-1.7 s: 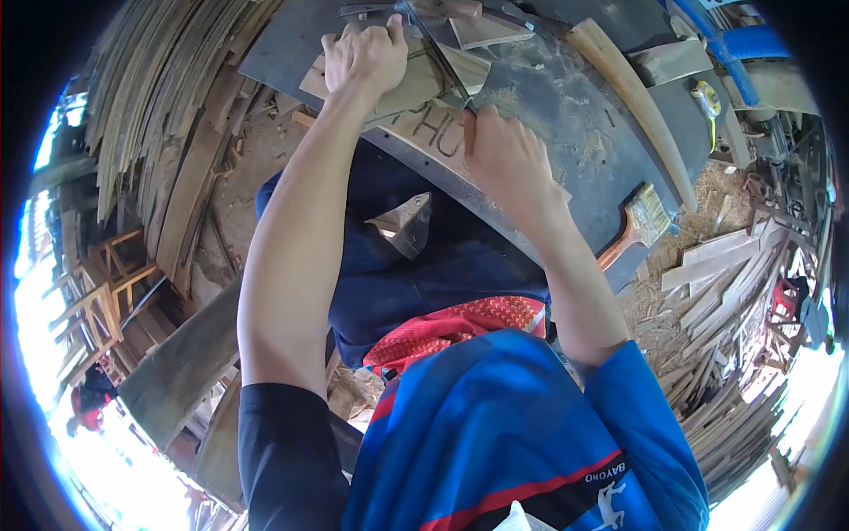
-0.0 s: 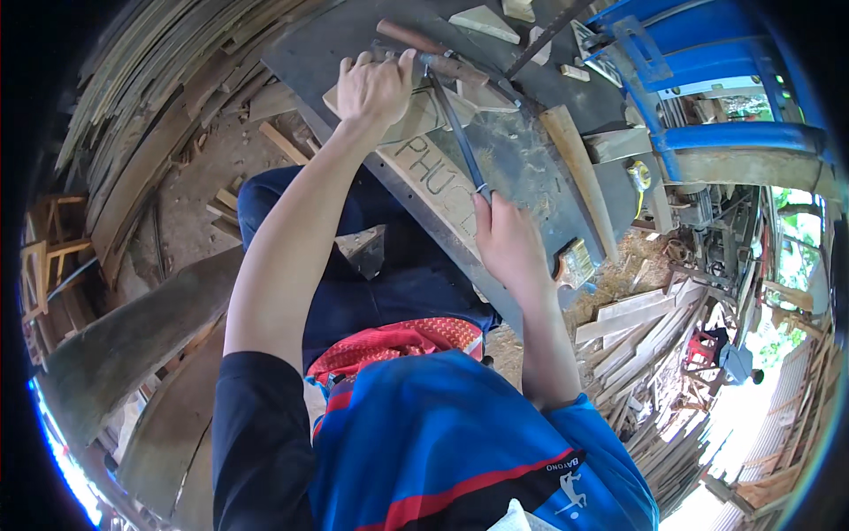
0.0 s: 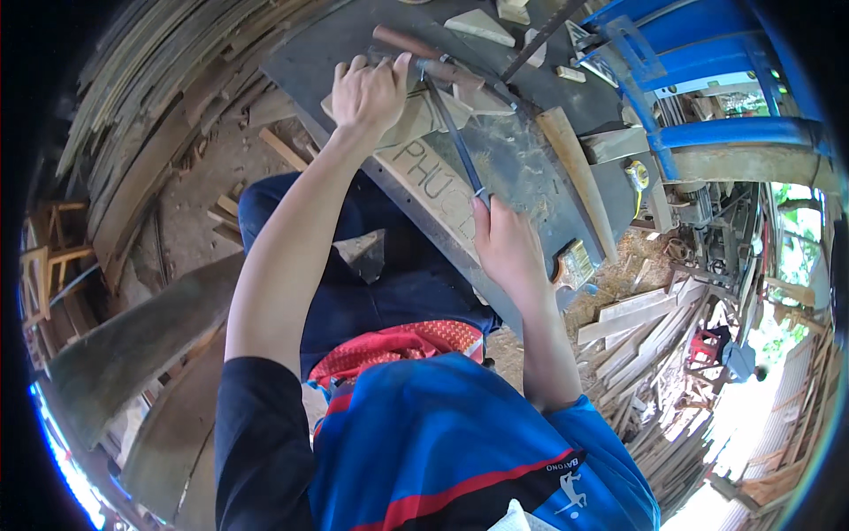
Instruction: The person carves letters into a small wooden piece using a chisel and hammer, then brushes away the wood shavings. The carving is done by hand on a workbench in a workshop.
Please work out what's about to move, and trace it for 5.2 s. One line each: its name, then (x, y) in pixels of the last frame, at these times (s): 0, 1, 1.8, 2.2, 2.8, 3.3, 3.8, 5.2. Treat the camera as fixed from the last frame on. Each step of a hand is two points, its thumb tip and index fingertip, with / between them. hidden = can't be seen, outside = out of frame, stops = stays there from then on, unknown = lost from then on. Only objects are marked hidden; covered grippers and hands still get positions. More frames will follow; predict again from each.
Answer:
small wooden block with black outline markings: (409, 115) (406, 130) (413, 134) (407, 129) (412, 150) (429, 143) (441, 165) (440, 162)
long metal file with dark handle: (466, 158) (454, 181) (452, 167) (446, 168) (442, 188) (450, 160) (460, 164) (476, 185)
left hand: (408, 61)/(389, 80) (418, 143)/(388, 103) (417, 146)/(400, 115) (416, 133)/(398, 109) (395, 166)/(397, 128) (422, 160)/(411, 123) (430, 178)/(427, 140) (434, 170)/(428, 143)
right hand: (476, 202)/(488, 222) (464, 228)/(474, 240) (462, 205)/(470, 218) (458, 212)/(465, 219) (452, 233)/(461, 235) (461, 204)/(460, 204) (468, 205)/(474, 216) (473, 214)/(471, 238)

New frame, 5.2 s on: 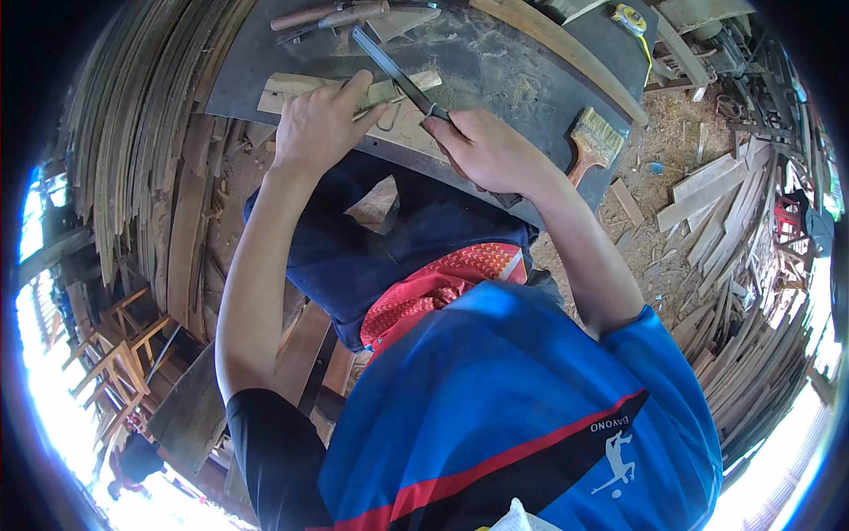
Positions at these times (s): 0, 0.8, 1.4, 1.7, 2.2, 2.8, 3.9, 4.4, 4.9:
small wooden block with black outline markings: (379, 94) (380, 90) (377, 89) (379, 89) (380, 84) (372, 78) (367, 134) (384, 152) (386, 152)
long metal file with dark handle: (418, 97) (417, 96) (487, 98) (436, 121) (433, 108) (420, 96) (464, 144) (502, 158) (501, 131)
left hand: (378, 105)/(357, 85) (388, 101)/(357, 89) (385, 104)/(353, 90) (386, 100)/(353, 84) (388, 99)/(357, 79) (377, 88)/(349, 68) (347, 120)/(342, 131) (359, 145)/(367, 156) (361, 134)/(364, 143)
right hand: (426, 127)/(446, 151) (437, 136)/(458, 152) (501, 95)/(493, 119) (449, 147)/(451, 191) (441, 130)/(449, 173) (429, 124)/(440, 161) (482, 185)/(502, 210) (536, 198)/(553, 215) (548, 150)/(567, 140)

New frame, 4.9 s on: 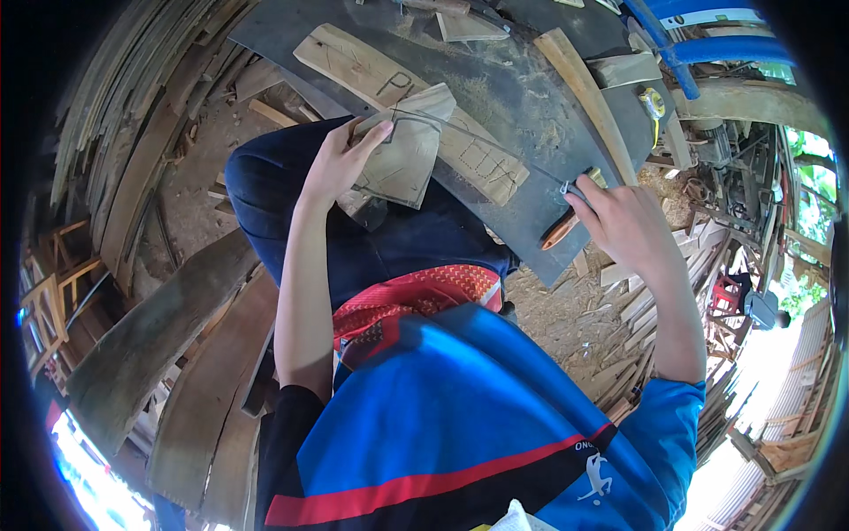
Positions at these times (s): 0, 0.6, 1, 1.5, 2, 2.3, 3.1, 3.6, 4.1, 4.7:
small wooden block with black outline markings: (403, 149) (392, 136) (391, 135) (391, 144) (408, 161) (406, 169) (439, 163) (448, 167) stops
long metal file with dark handle: (533, 167) (570, 178) (562, 171) (567, 185) (601, 107) (545, 61) stops
paintbrush with orange handle: (573, 212) (573, 212) (573, 212) (573, 212) (573, 212) (573, 212) (596, 172) (486, 121) (496, 123) (499, 98)
left hand: (389, 123)/(380, 132) (384, 104)/(374, 105) (381, 108)/(372, 106) (375, 118)/(367, 123) (384, 137)/(383, 140) (374, 149)/(380, 150) (415, 146)/(420, 151) (426, 140)/(418, 167) (429, 141)/(427, 157) (426, 155)/(428, 152)
right hand: (572, 198)/(586, 193) (562, 201)/(574, 198) (550, 191)/(564, 189) (564, 218)/(575, 213) (581, 134)/(591, 122) (596, 184)/(597, 167) (582, 163)/(583, 150) (488, 135)/(501, 121) (490, 130)/(491, 122) (483, 98)/(497, 90)

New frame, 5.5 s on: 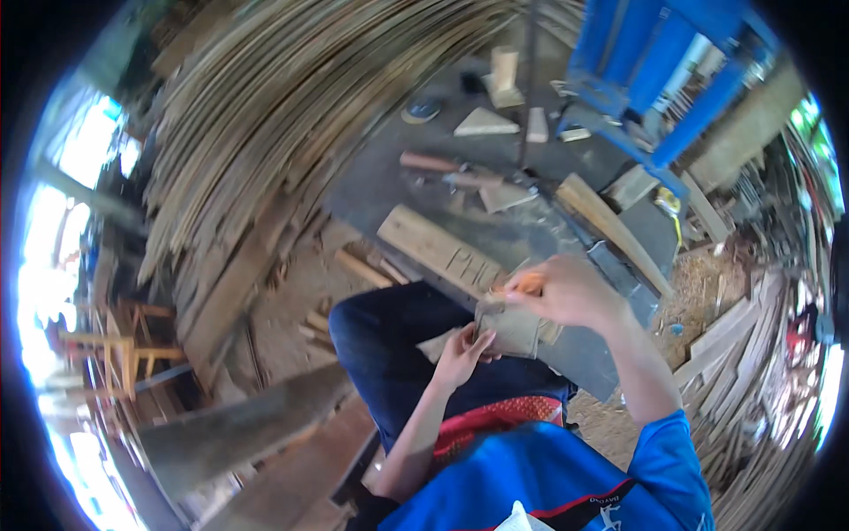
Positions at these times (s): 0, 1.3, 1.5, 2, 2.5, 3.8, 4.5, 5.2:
small wooden block with black outline markings: (509, 327) (494, 306) (497, 304) (496, 307) (497, 309) (503, 305) (520, 309) (517, 308)
paintbrush with orange handle: (515, 285) (529, 237) (538, 230) (529, 236) (524, 235) (530, 233) (513, 274) (521, 247)
left hand: (492, 330)/(496, 331) (480, 317)/(481, 322) (482, 317)/(484, 321) (481, 317)/(483, 318) (483, 318)/(485, 320) (489, 320)/(490, 318) (506, 316)/(504, 315) (492, 339)/(494, 322)
right hand: (520, 290)/(524, 286) (530, 247)/(541, 247) (543, 244)/(552, 243) (539, 249)/(548, 246) (529, 247)/(544, 248) (532, 240)/(543, 240) (509, 274)/(526, 275) (507, 248)/(516, 245)

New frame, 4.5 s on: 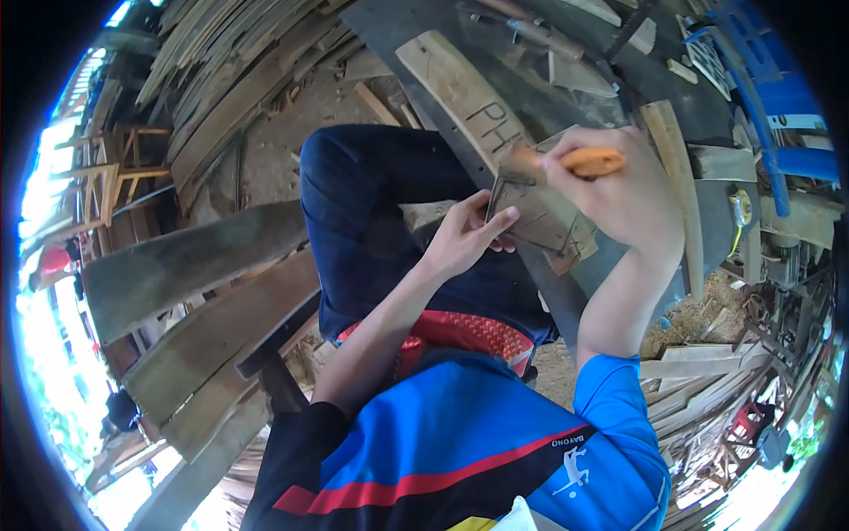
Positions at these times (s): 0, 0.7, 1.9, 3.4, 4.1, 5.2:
small wooden block with black outline markings: (536, 212) (533, 209) (526, 197) (498, 188) (513, 182) (518, 189)
paintbrush with orange handle: (550, 162) (575, 134) (597, 133) (620, 140) (625, 162) (642, 153)
left hand: (516, 212)/(513, 211) (487, 233)/(497, 212) (507, 210)/(506, 204) (481, 202)/(454, 184) (526, 199)/(508, 156) (522, 201)/(501, 164)
right hand: (546, 158)/(567, 172) (557, 124)/(569, 128) (599, 113)/(606, 127) (636, 116)/(629, 118) (634, 133)/(629, 152) (654, 131)/(643, 141)

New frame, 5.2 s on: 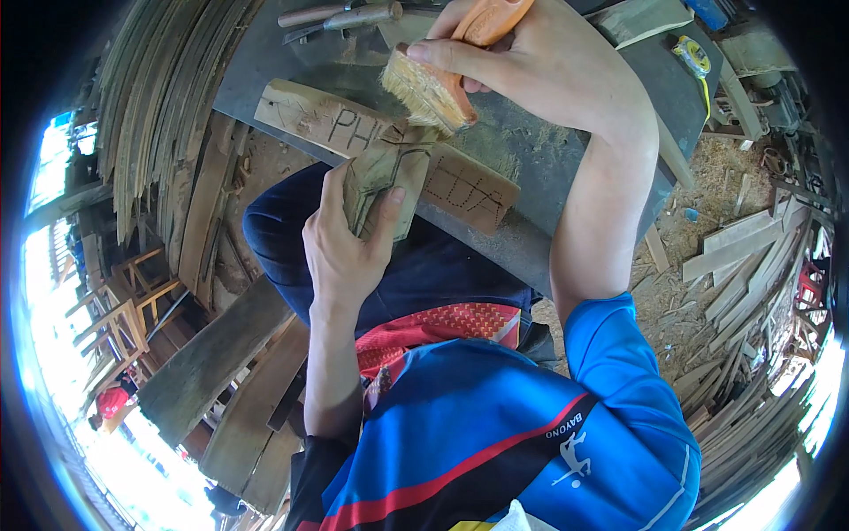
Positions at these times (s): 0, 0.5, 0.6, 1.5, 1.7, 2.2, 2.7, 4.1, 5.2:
small wooden block with black outline markings: (390, 181) (386, 180) (386, 180) (387, 185) (391, 192) (397, 181) (407, 180) (433, 177) (439, 176)
paintbrush with orange handle: (448, 73) (449, 70) (448, 68) (432, 90) (415, 117) outside (565, 16) (661, 50) (466, 153)
left hand: (397, 191)/(364, 166) (395, 190)/(363, 168) (396, 190)/(364, 167) (315, 180)/(340, 175) (322, 176)/(356, 171) (341, 179)/(349, 176) (361, 181)/(367, 175) (389, 179)/(413, 171) (399, 174)/(422, 176)
right hand: (430, 42)/(451, 56) (424, 47)/(442, 57) (424, 49)/(445, 58) (423, 120)/(428, 104) (412, 145)/(421, 130) outside (515, 102)/(507, 88) (665, 82)/(645, 48) (472, 191)/(472, 170)

